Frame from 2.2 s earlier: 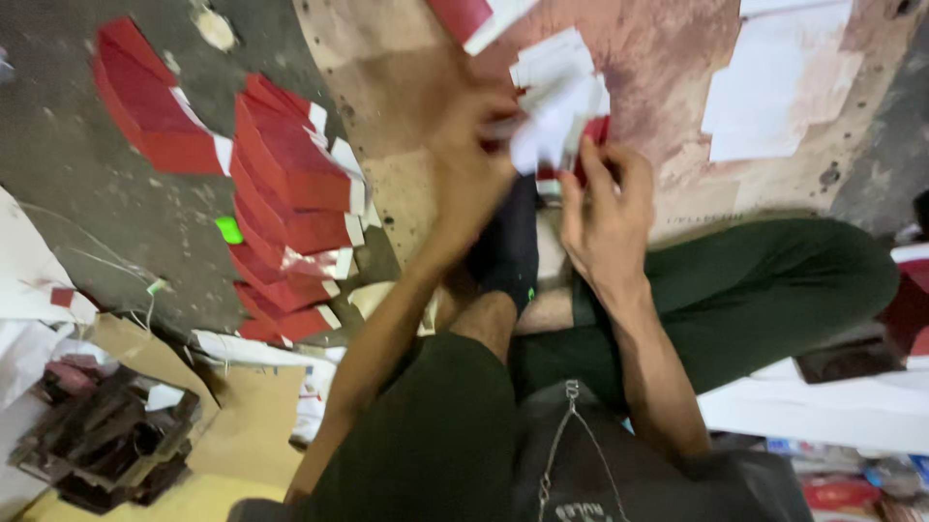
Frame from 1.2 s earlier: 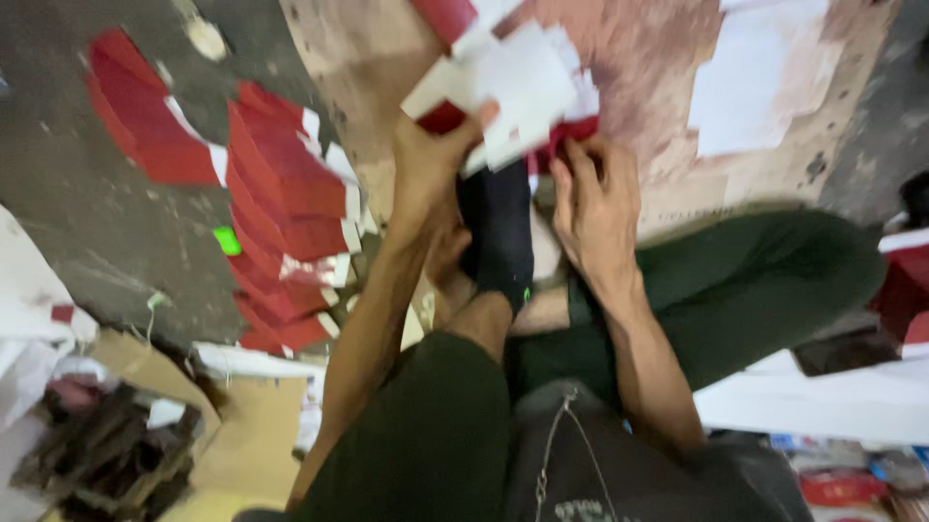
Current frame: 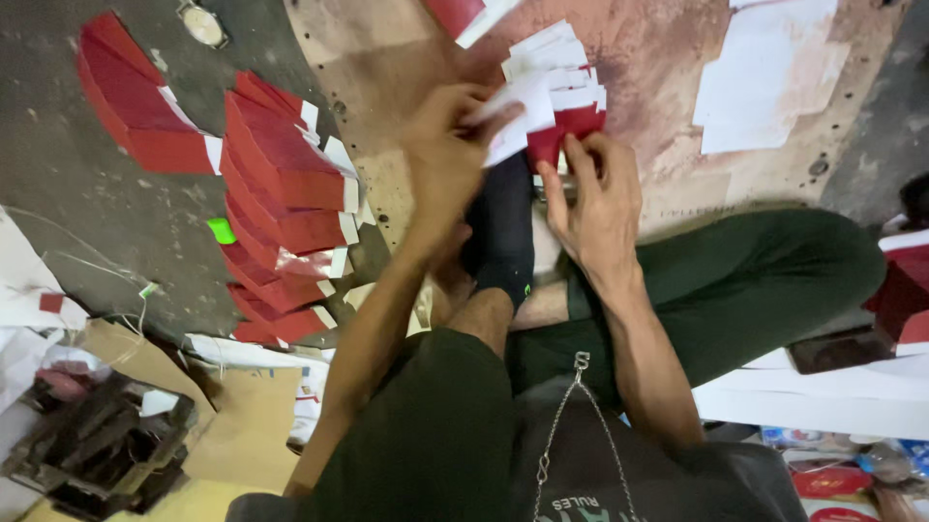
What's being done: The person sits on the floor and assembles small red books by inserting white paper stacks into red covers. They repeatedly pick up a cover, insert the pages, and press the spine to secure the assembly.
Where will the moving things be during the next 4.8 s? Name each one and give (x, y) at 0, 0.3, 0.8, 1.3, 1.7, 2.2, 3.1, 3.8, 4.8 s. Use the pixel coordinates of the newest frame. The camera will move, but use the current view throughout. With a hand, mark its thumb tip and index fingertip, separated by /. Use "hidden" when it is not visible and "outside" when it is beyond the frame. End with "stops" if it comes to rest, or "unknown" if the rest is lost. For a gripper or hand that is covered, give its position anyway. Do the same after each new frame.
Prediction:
small bunch of red and white carton blanks: (511, 116) (543, 122) hidden hidden hidden hidden hidden hidden hidden
thick bunch of red and white carton blanks: (470, 13) (470, 13) (470, 13) outside (464, 24) (549, 127) (519, 150) (527, 131) (495, 145)
left hand: (523, 123)/(501, 106) (537, 150)/(521, 102) (549, 167)/(546, 110) (474, 73)/(452, 21) (456, 55)/(413, 19) (511, 167)/(517, 130) (460, 163)/(459, 127) (507, 231)/(501, 185) (463, 158)/(460, 133)
right hand: (556, 176)/(570, 153) (574, 169)/(577, 146) (561, 118)/(570, 78) outside (515, 45)/outside (575, 144)/(590, 129) (545, 244)/(556, 200) (574, 182)/(579, 159) (556, 194)/(565, 165)

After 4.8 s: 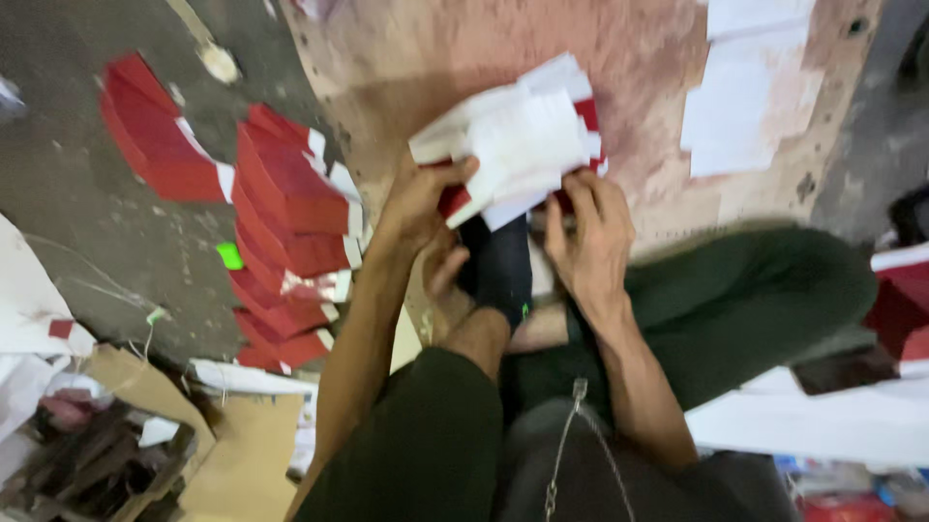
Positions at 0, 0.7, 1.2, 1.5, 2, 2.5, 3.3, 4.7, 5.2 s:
thick bunch of red and white carton blanks: (501, 151) (476, 206) (527, 173) (534, 167) (526, 158) (528, 144) (523, 137) (510, 108) (511, 123)
left hand: (470, 163)/(468, 139) (443, 209)/(454, 172) (501, 189)/(488, 143) (505, 184)/(488, 147) (500, 165)/(490, 130) (498, 173)/(487, 140) (499, 180)/(489, 144) (493, 165)/(480, 136) (501, 171)/(482, 134)
right hand: (558, 201)/(568, 173) (559, 199)/(564, 171) (562, 204)/(579, 177) (572, 196)/(586, 167) (550, 183)/(581, 150) (554, 190)/(581, 155) (566, 211)/(575, 189) (551, 192)/(568, 160) (555, 208)/(573, 181)

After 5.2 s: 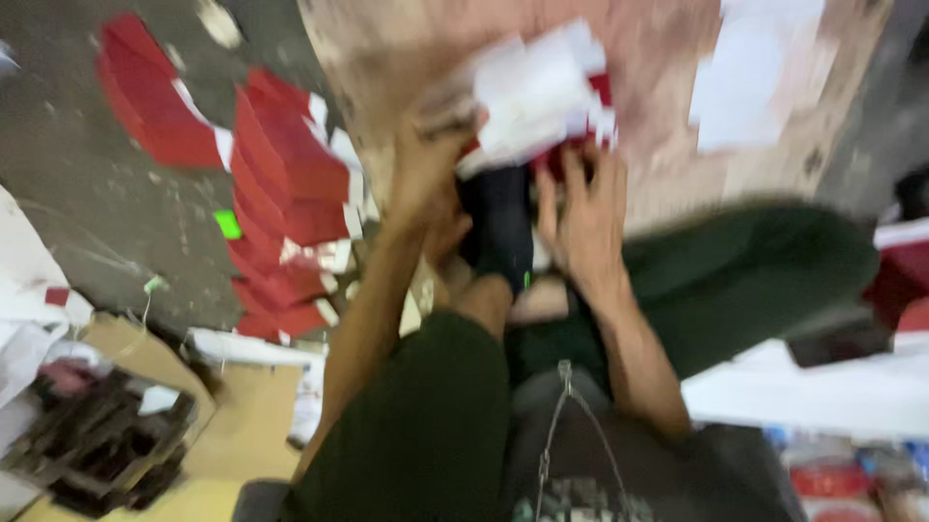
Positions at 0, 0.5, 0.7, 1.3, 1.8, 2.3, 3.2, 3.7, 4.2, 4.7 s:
thick bunch of red and white carton blanks: (511, 101) (506, 103) (522, 126) (500, 106) (453, 104) (528, 160) (525, 157) (526, 157) (528, 130) (511, 121)
left hand: (501, 150)/(482, 113) (506, 165)/(480, 122) (509, 154)/(480, 105) (463, 138)/(443, 112) (460, 117)/(452, 103) (499, 156)/(486, 144) (494, 126)/(481, 100) (512, 140)/(488, 100) (508, 146)/(488, 111) (505, 139)/(485, 102)
right hand: (555, 186)/(573, 158) (552, 199)/(566, 171) (557, 174)/(575, 141) (599, 255)/(623, 227) (547, 193)/(561, 161) (563, 179)/(573, 147) (555, 172)/(566, 144) (556, 176)/(569, 151) (550, 176)/(565, 144) (546, 189)/(556, 164)

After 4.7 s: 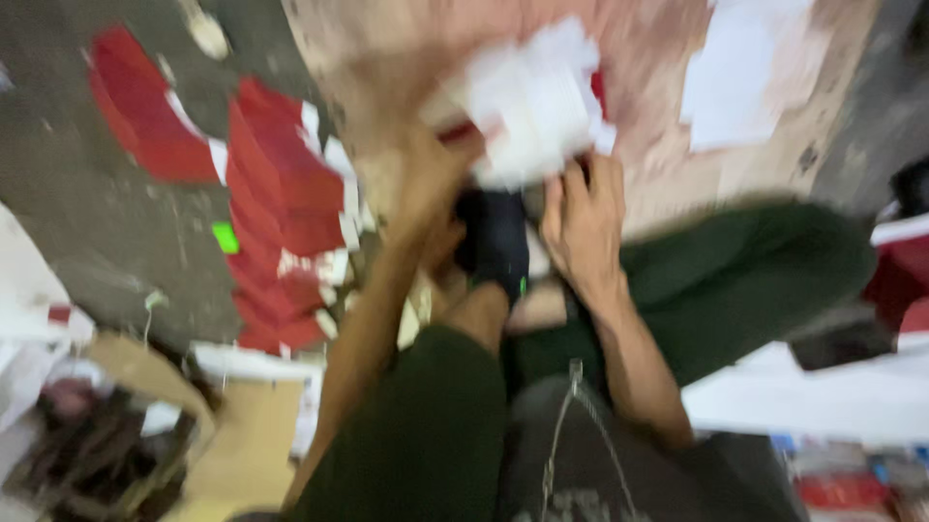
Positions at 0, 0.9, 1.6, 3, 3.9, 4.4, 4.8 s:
thick bunch of red and white carton blanks: (517, 113) (470, 99) (535, 147) (520, 130) hidden hidden hidden
stack of folded red carton blanks: (581, 99) (581, 99) (581, 99) (581, 99) (581, 99) (581, 99) (538, 125)
left hand: (510, 131)/(490, 94) (481, 110)/(478, 93) (494, 107)/(480, 89) (511, 128)/(491, 104) (540, 149)/(544, 107) (553, 171)/(545, 79) (543, 173)/(563, 42)
right hand: (552, 182)/(562, 156) (557, 185)/(565, 159) (555, 175)/(565, 147) (568, 166)/(571, 150) (578, 164)/(571, 98) (579, 134)/(637, 65) (551, 203)/(620, 142)

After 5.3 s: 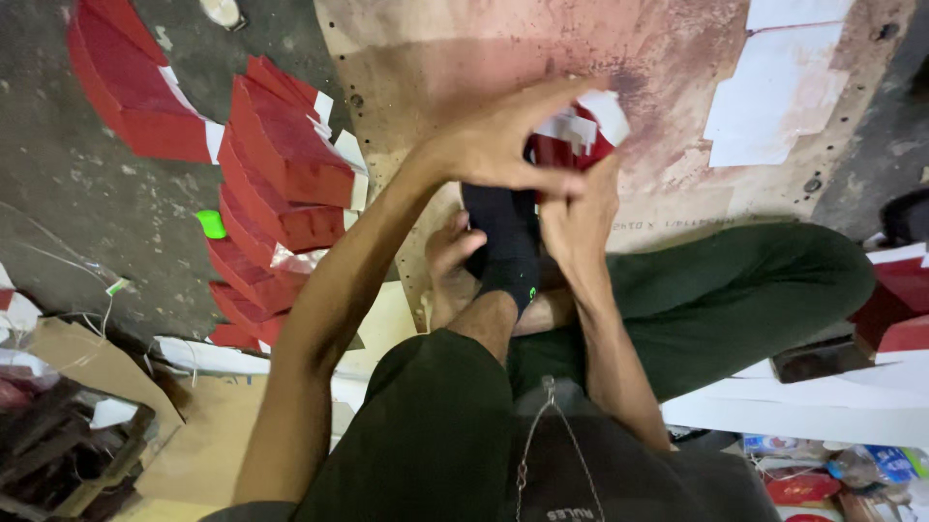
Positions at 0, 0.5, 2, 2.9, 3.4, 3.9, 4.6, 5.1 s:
stack of folded red carton blanks: (575, 136) (602, 109) (590, 159) (588, 155) (569, 122) (560, 110) (563, 104) (559, 99)
left hand: (567, 181)/(585, 88) (550, 133)/(536, 93) (576, 192)/(589, 97) (570, 168)/(562, 138) (533, 163)/(536, 95) (559, 179)/(492, 62) (533, 116)/(534, 81) (548, 109)/(532, 42)
right hand: (573, 185)/(605, 138) (579, 146)/(646, 66) (706, 189)/(659, 95) (622, 146)/(633, 103) (582, 149)/(649, 76) (682, 156)/(656, 65) (528, 186)/(591, 128) (547, 150)/(653, 88)

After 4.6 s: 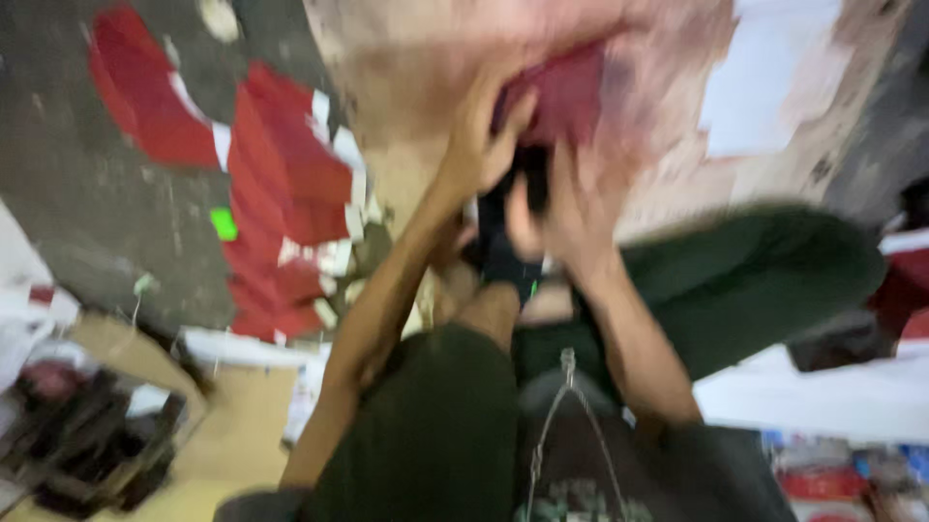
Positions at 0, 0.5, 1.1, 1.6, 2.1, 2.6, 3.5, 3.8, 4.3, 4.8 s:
stack of folded red carton blanks: (555, 96) (549, 90) (553, 133) (542, 140) (541, 136) (550, 119) (543, 131) (554, 143) (541, 138) (547, 132)
left hand: (525, 109)/(524, 74) (537, 101)/(518, 34) (533, 97)/(527, 61) (533, 133)/(517, 81) (542, 141)/(522, 82) (534, 140)/(531, 106) (531, 129)/(528, 106) (535, 140)/(537, 109) (543, 143)/(531, 89) (530, 136)/(536, 111)
right hand: (523, 179)/(580, 116) (541, 142)/(643, 74) (558, 146)/(610, 42) (541, 175)/(615, 105) (546, 150)/(602, 91) (555, 157)/(602, 93) (543, 169)/(627, 127) (560, 166)/(623, 103) (555, 176)/(588, 119) (549, 168)/(575, 111)

